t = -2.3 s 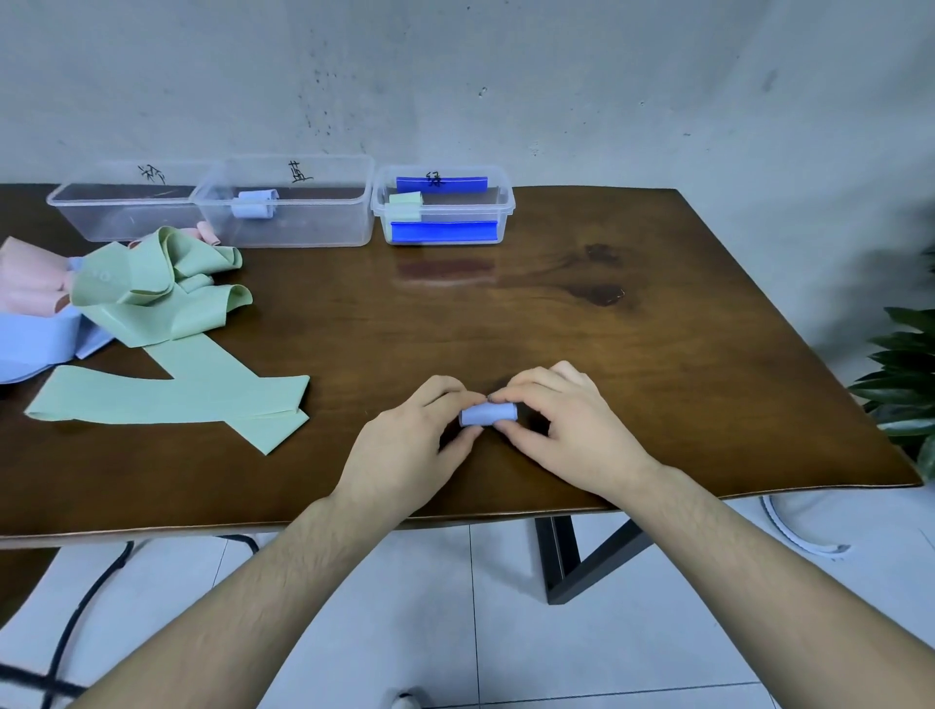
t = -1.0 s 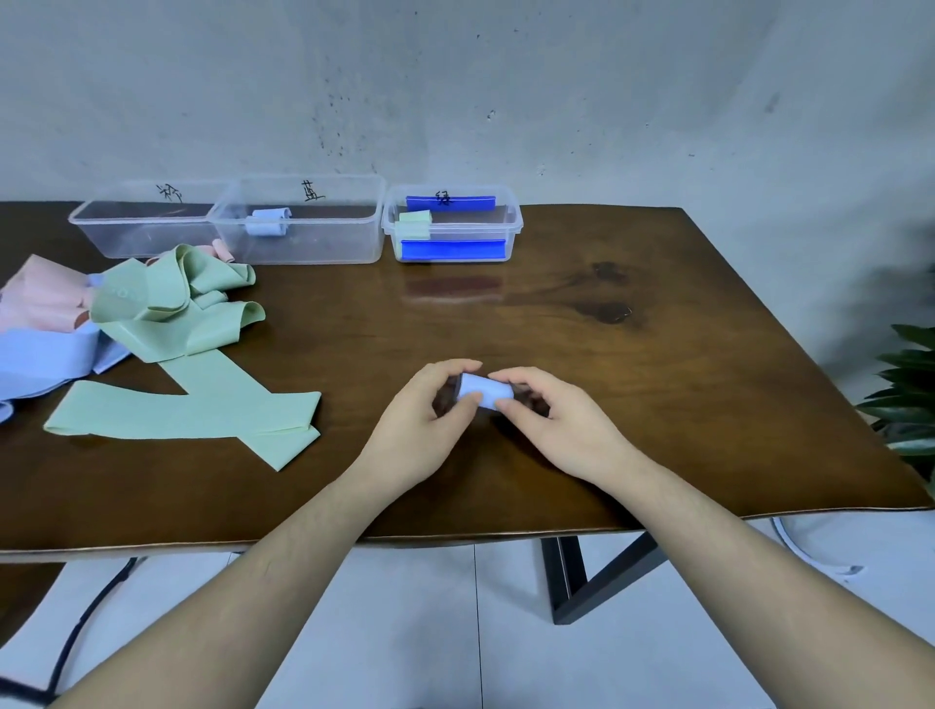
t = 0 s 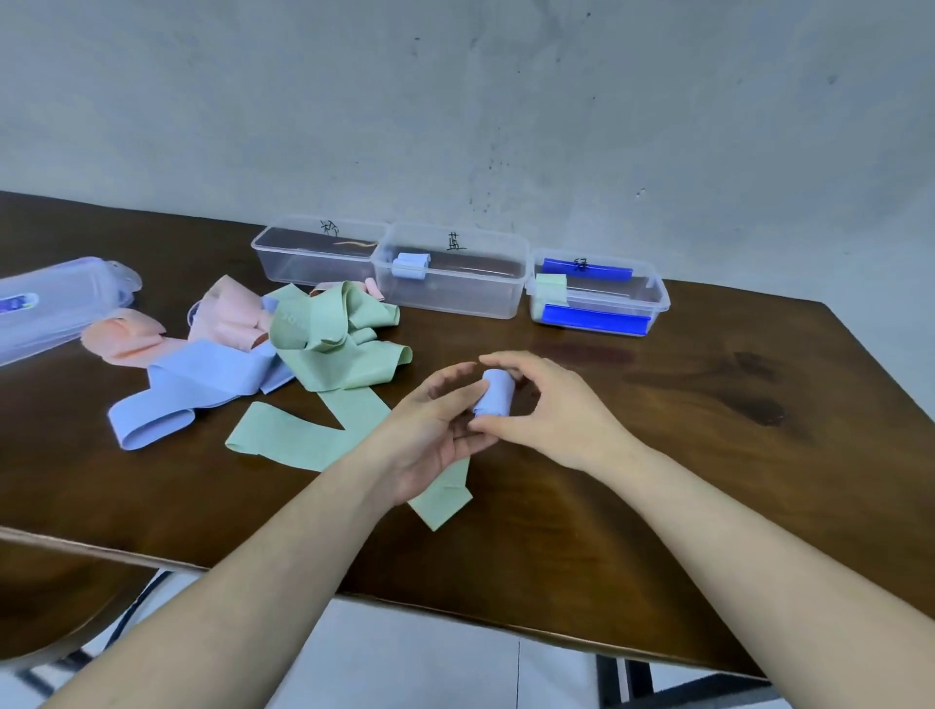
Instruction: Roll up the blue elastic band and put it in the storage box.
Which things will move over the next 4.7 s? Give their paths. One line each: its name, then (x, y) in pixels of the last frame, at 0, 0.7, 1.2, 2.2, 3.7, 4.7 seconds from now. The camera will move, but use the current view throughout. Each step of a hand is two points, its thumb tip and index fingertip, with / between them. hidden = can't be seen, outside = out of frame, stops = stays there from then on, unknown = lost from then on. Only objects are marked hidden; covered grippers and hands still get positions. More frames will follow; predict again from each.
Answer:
light blue elastic band: (494, 393) (503, 334) (472, 288) (412, 272) (400, 271) (402, 276)
light blue elastic band: (219, 368) (219, 368) (219, 368) (219, 368) (219, 368) (249, 374)
left hand: (488, 388)/(486, 367) (503, 316)/(507, 326) (463, 271)/(473, 279) (395, 232)/(391, 233) (386, 232)/(393, 234) (284, 340)/(260, 335)
right hand: (473, 421)/(477, 358) (517, 359)/(502, 315) (485, 292)/(483, 272) (415, 267)/(432, 251) (406, 272)/(417, 260) (292, 329)/(291, 332)

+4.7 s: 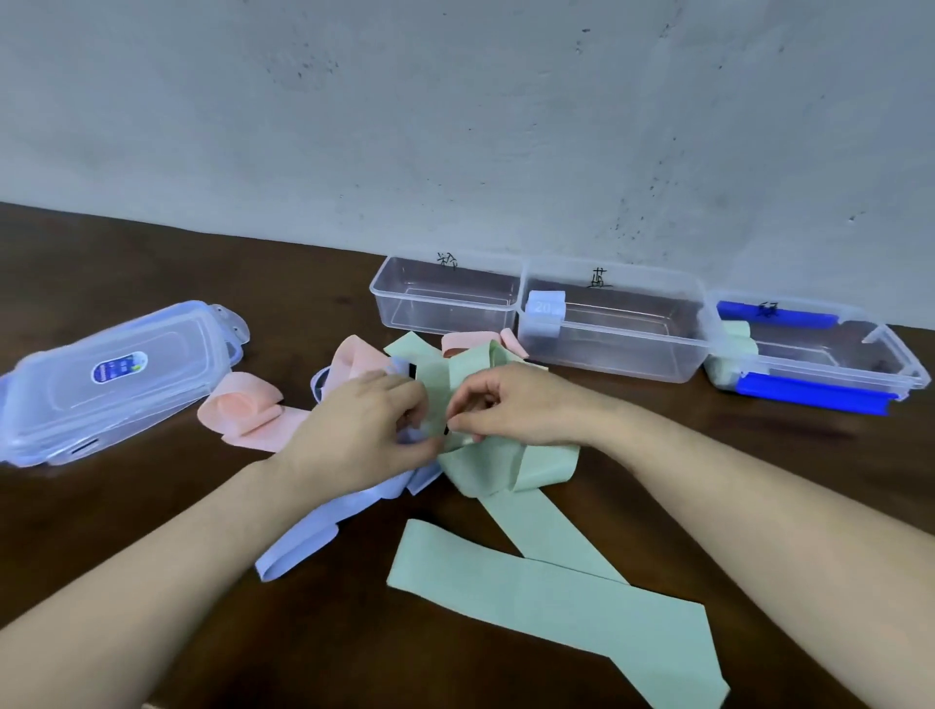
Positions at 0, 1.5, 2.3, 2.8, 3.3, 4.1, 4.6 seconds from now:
light blue elastic band: (397, 477) (842, 522) outside (909, 618) outside outside outside
left hand: (447, 440)/(413, 430) (880, 420)/(868, 426) (868, 462)/(852, 454) (844, 476)/(811, 450) outside outside outside
right hand: (451, 422)/(446, 422) (861, 398)/(856, 406) outside outside outside outside outside

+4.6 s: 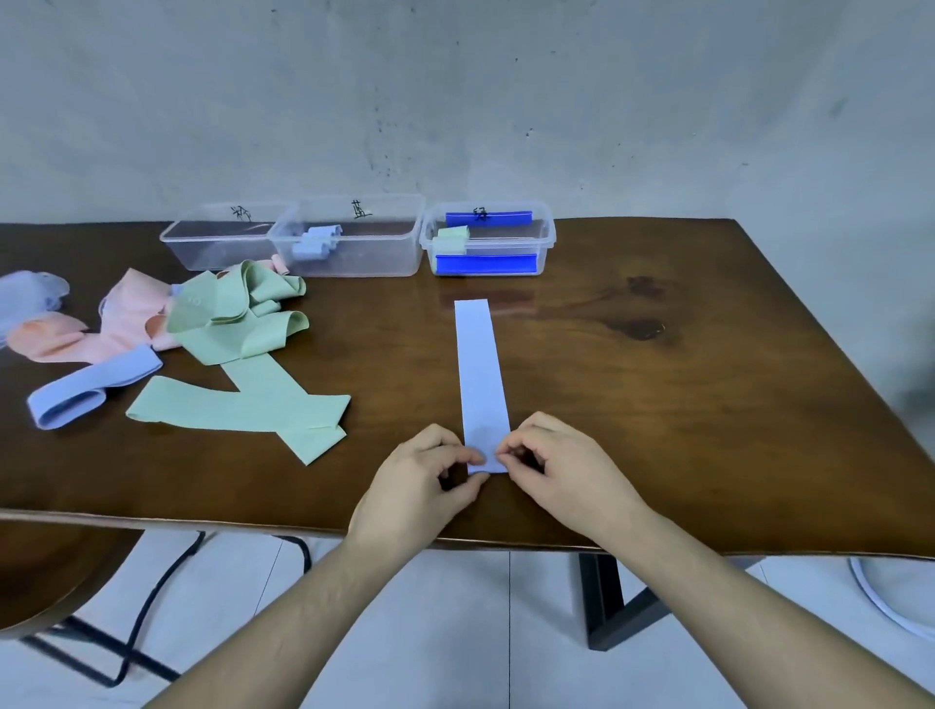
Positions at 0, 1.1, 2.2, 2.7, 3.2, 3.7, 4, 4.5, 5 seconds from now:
light blue elastic band: (481, 386) (475, 398) (480, 401) (478, 398) (478, 397) (478, 392) (481, 396) (484, 409) (485, 407)
right hand: (501, 456)/(496, 455) (502, 479)/(494, 476) (502, 490)/(488, 470) (504, 475)/(491, 467) (500, 469)/(489, 455) (500, 465)/(489, 445) (501, 468)/(489, 449) (505, 485)/(491, 470) (502, 480)/(488, 458)

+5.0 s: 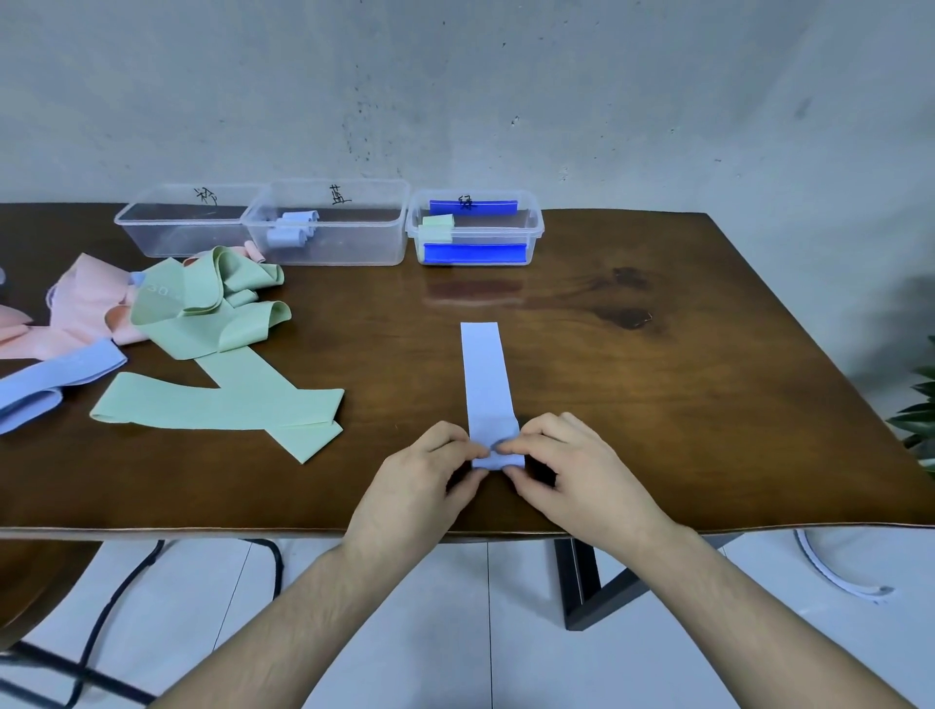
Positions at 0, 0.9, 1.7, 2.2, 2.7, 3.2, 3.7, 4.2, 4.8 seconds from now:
light blue elastic band: (489, 398) (487, 393) (485, 386) (486, 383) (487, 377) (488, 377) (491, 407) (490, 404) (490, 398)
left hand: (481, 475)/(482, 458) (485, 460)/(490, 444) (480, 427)/(487, 411) (480, 414)/(486, 410) (486, 430)/(487, 412) (482, 414)/(483, 402) (483, 441)/(487, 434) (480, 431)/(484, 425) (486, 435)/(487, 417)
right hand: (509, 470)/(493, 448) (503, 456)/(493, 437) (502, 430)/(494, 432) (500, 428)/(490, 418) (498, 423)/(492, 409) (499, 414)/(491, 406) (501, 444)/(495, 441) (501, 448)/(493, 431) (499, 443)/(489, 419)

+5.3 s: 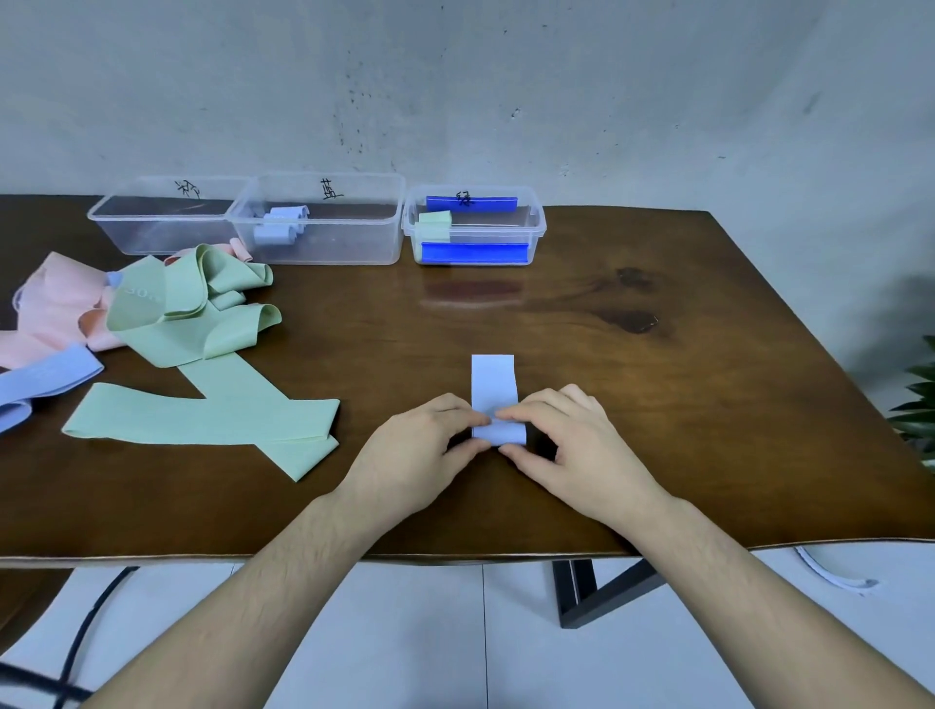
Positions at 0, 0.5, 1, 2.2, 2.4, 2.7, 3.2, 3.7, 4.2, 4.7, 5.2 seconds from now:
light blue elastic band: (495, 403) (495, 398) (496, 395) (499, 437) (499, 436) (496, 433) (499, 425) (499, 421) (499, 410) (497, 401) (498, 388)
left hand: (486, 432)/(490, 413) (481, 424)/(487, 404) (485, 427)/(490, 397) (483, 456)/(487, 434) (483, 446)/(489, 427) (477, 445)/(483, 431) (487, 446)/(490, 424) (481, 433)/(486, 411) (480, 409)/(489, 387) (488, 406)/(494, 375) (489, 392)/(493, 366)
right hand: (505, 445)/(497, 417) (506, 437)/(497, 404) (506, 426)/(496, 394) (512, 457)/(499, 431) (512, 460)/(499, 441) (508, 448)/(495, 429) (510, 442)/(502, 416) (506, 428)/(496, 405) (509, 418)/(498, 394) (506, 409)/(499, 383) (501, 393)/(495, 372)

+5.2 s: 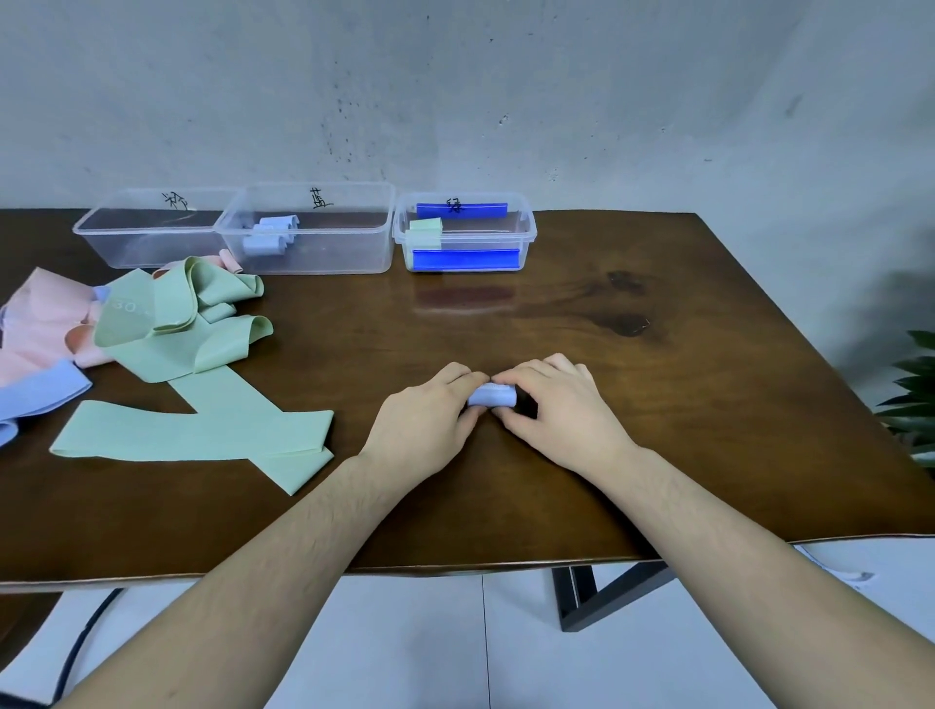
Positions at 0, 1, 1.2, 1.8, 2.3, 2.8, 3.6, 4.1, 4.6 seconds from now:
light blue elastic band: (492, 395) (516, 371) (531, 372) (503, 333) (296, 251) (243, 205) (257, 240) (257, 254) (255, 254)
left hand: (484, 399)/(487, 373) (510, 371)/(539, 379) (529, 377)/(560, 390) (500, 338)/(487, 314) (288, 257)/(288, 246) (212, 202)/(226, 206) (259, 230)/(267, 226) unknown
right hand: (496, 400)/(490, 378) (515, 399)/(515, 349) (527, 396)/(522, 349) (490, 355)/(482, 305) (313, 268)/(313, 241) (264, 216)/(265, 201) (270, 248)/(273, 236) (262, 260)/(278, 254) (258, 255)/(274, 252)

